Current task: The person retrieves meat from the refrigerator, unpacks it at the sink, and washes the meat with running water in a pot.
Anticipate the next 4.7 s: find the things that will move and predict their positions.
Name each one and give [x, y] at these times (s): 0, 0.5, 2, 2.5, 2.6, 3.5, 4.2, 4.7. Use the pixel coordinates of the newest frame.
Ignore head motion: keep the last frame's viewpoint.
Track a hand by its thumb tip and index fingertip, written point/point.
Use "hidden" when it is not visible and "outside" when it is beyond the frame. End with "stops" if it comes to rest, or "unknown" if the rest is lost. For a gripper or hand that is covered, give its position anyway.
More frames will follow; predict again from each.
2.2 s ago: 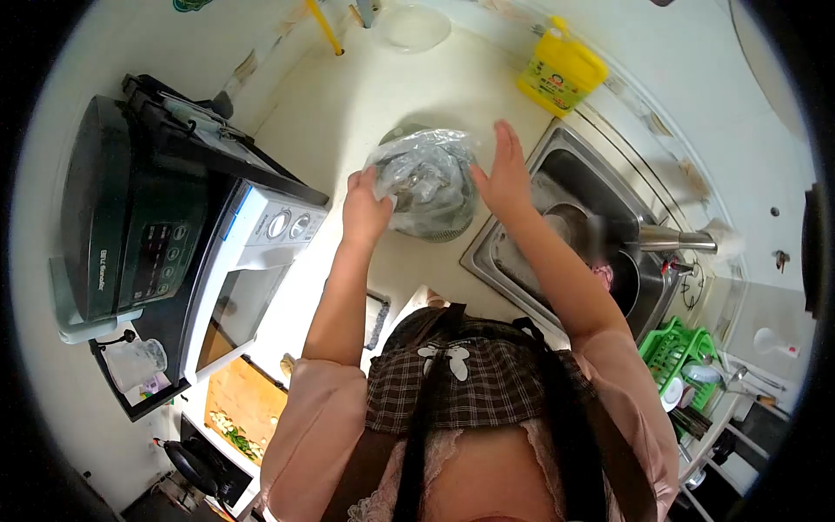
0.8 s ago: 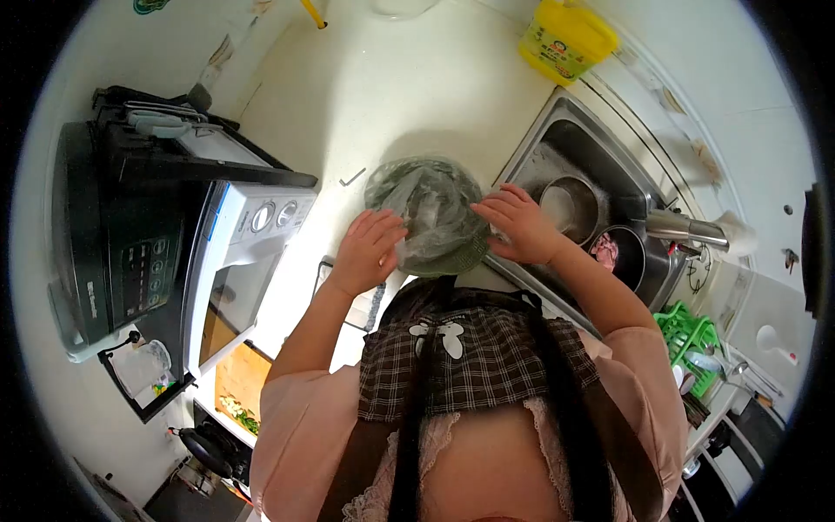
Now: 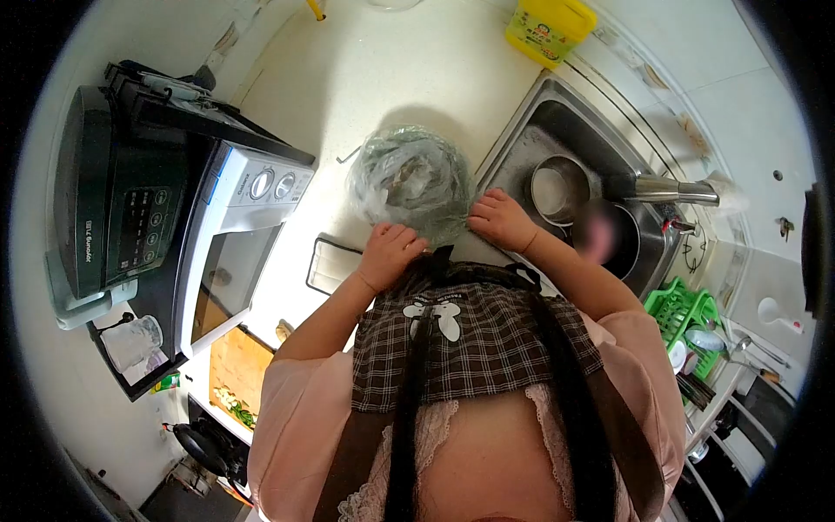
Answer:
green container lined with clear plastic bag: [411, 183] [431, 147] [429, 137] stops
left hand: [415, 251]/[422, 243] [417, 215]/[418, 213] [386, 163]/[384, 162] [424, 136]/[427, 116] [436, 153]/[441, 138] [565, 196]/[563, 201] [584, 171]/[587, 170] [529, 197]/[525, 200]
right hand: [480, 228]/[477, 224] [473, 206]/[475, 201] [467, 176]/[469, 178] [467, 175]/[468, 181] [470, 172]/[470, 179] [641, 178]/[652, 172] [618, 187]/[609, 184] [578, 243]/[578, 226]

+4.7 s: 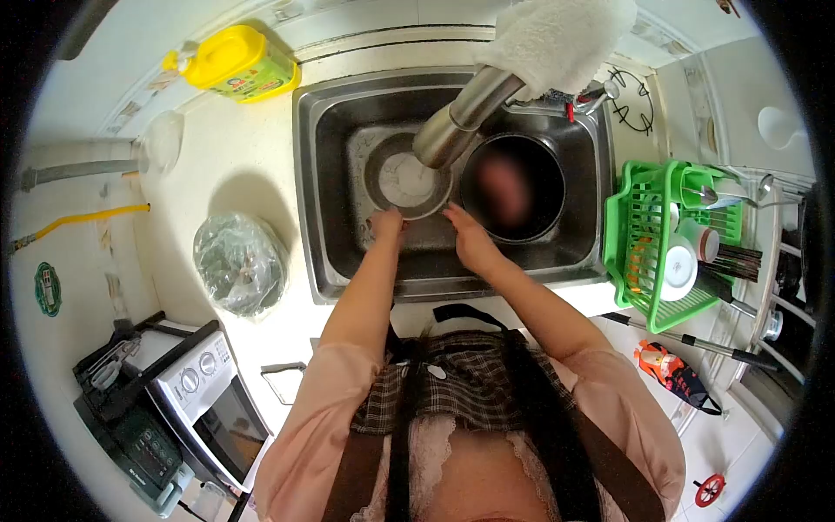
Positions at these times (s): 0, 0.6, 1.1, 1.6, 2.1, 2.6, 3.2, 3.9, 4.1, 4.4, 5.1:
steel saucepan with black handle: [408, 176] [427, 191] [422, 222] [381, 207] [410, 147] [456, 148] [437, 190] [449, 199] [400, 216] [384, 213] [365, 227]
steel pull-out faucet spray head: [444, 138] [444, 138] [444, 138] [444, 138] [444, 138] [444, 138] [444, 138] [444, 138] [444, 138] [444, 138] [499, 185]
left hand: [393, 210]/[395, 213] [399, 221]/[403, 231] [391, 241]/[390, 262] [342, 232]/[332, 246] [376, 172]/[371, 168] [408, 154]/[411, 154] [425, 220]/[383, 214] [447, 241]/[409, 209] [428, 240]/[442, 253] [386, 235]/[413, 238] [359, 272]/[373, 280]
right hand: [459, 230]/[446, 213] [456, 225]/[471, 203] [455, 246]/[459, 238] [416, 237]/[409, 243] [449, 194]/[474, 162] [477, 194]/[516, 163] [458, 227]/[442, 237] [470, 236]/[456, 248] [425, 238]/[423, 236] [403, 260]/[407, 236] [478, 193]/[508, 174]

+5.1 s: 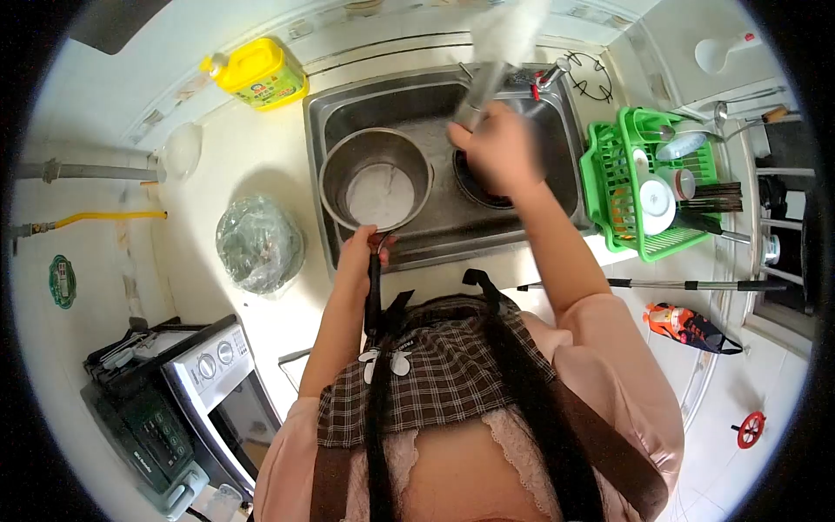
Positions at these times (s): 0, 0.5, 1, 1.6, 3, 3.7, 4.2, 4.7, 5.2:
steel saucepan with black handle: [376, 181] [366, 196] [370, 202] [364, 213] [363, 207] [359, 208] [375, 209] [368, 211] [365, 210]
black pot: [480, 180] [480, 180] [480, 180] [491, 149] hidden [496, 164] stops
steel pull-out faucet spray head: [470, 115] [537, 141] [529, 149] [520, 140] [520, 140] [521, 143] [516, 154] [502, 145] [497, 148]
left hand: [372, 225]/[384, 234] [360, 246]/[371, 252] [364, 248]/[374, 255] [361, 258]/[371, 264] [360, 251]/[372, 258] [357, 252]/[369, 258] [371, 253]/[381, 261] [365, 255]/[375, 261] [363, 254]/[372, 263]
right hand: [458, 129]/[478, 117] [523, 160]/[537, 139] [522, 149]/[538, 135] [493, 158]/[504, 148] unknown

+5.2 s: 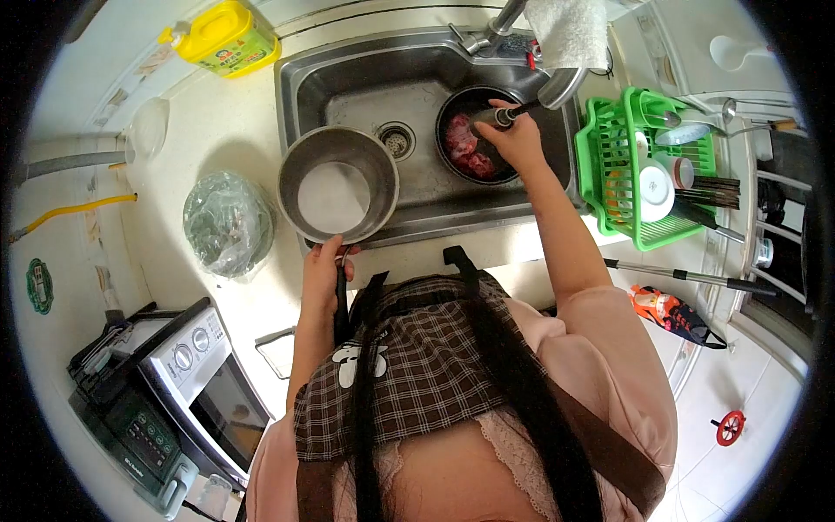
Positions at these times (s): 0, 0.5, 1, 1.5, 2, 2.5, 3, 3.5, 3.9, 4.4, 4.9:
steel saucepan with black handle: [338, 185] [272, 185] [257, 179] [272, 173] [277, 174] [281, 176] [285, 171] [283, 180] [276, 177] [289, 177] [292, 176]
steel pull-out faucet spray head: [489, 119] [461, 101] [439, 122] [459, 139] [447, 122] [518, 97] [492, 142] [457, 136] [450, 115] [463, 102] [500, 125]
left hand: [337, 235]/[347, 242] [282, 246]/[294, 248] [266, 243]/[282, 243] [278, 236]/[295, 239] [283, 234]/[298, 239] [285, 235]/[298, 239] [288, 232]/[303, 235] [289, 238]/[301, 241] [284, 238]/[297, 242] [290, 239]/[305, 239] [294, 236]/[308, 238]
right hand: [482, 127]/[496, 103] [450, 108]/[464, 86] [437, 125]/[443, 106] [447, 152]/[453, 136] [436, 132]/[442, 113] [506, 103]/[522, 83] [480, 153]/[487, 142] [447, 147]/[452, 131] [438, 123]/[449, 102] [453, 107]/[471, 89] [491, 129]/[508, 117]

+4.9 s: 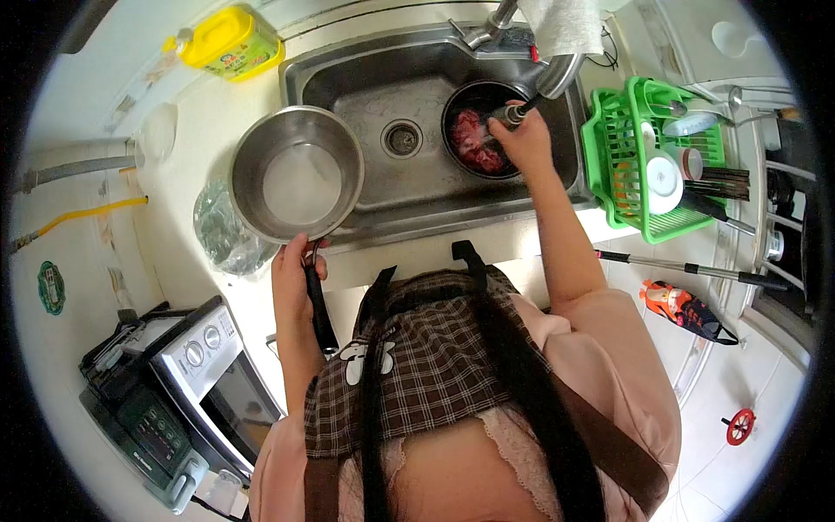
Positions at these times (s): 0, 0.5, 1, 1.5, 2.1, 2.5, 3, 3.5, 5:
steel saucepan with black handle: [296, 175] [305, 174] [306, 175] [312, 172] [316, 171] [313, 174] [312, 174] [304, 179] [306, 179]
black pot: [489, 130] [489, 130] [489, 130] [489, 130] [489, 130] [487, 131] [433, 153] stops
raw red meat: [474, 140] [474, 140] [474, 140] [474, 140] [474, 140] [474, 140] [474, 140] [474, 140] [426, 159]
steel pull-out faucet spray head: [502, 119] [505, 120] [507, 115] [522, 118] [528, 116] [528, 116] [528, 116] [472, 96] [486, 103]
left hand: [299, 233]/[314, 235] [307, 232]/[319, 236] [308, 233]/[323, 238] [314, 229]/[329, 235] [316, 228]/[329, 231] [312, 231]/[326, 236] stops
right hand: [493, 123]/[511, 110] [498, 128]/[510, 109] [493, 125]/[508, 105] [498, 129]/[522, 100] [498, 148]/[515, 128] [525, 152]/[542, 143] [578, 114]/[561, 104] [454, 123]/[463, 100] [435, 148]/[430, 149]

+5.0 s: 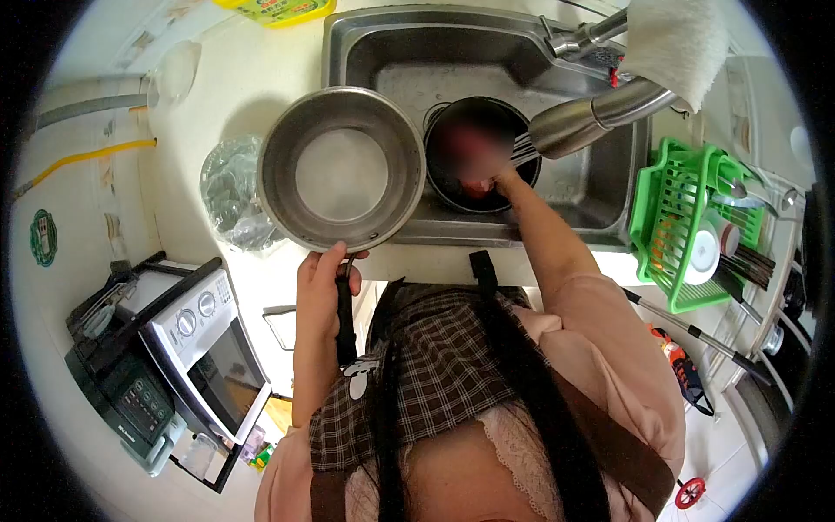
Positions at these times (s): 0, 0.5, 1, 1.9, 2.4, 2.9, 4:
steel saucepan with black handle: [342, 170] [343, 172] [349, 171] [347, 174] [344, 175] [385, 154] [489, 147]
left hand: [338, 242]/[353, 246] [341, 243]/[355, 247] [348, 244]/[360, 244] [346, 245]/[357, 247] [343, 247]/[354, 249] [388, 230]/[383, 227] [453, 190]/[444, 209]
right hand: [483, 146]/[477, 144] [486, 140]/[476, 137] [460, 160]/[470, 129] [453, 164]/[454, 141] [469, 155]/[486, 147] [466, 162]/[473, 154] [546, 166]/[546, 168]

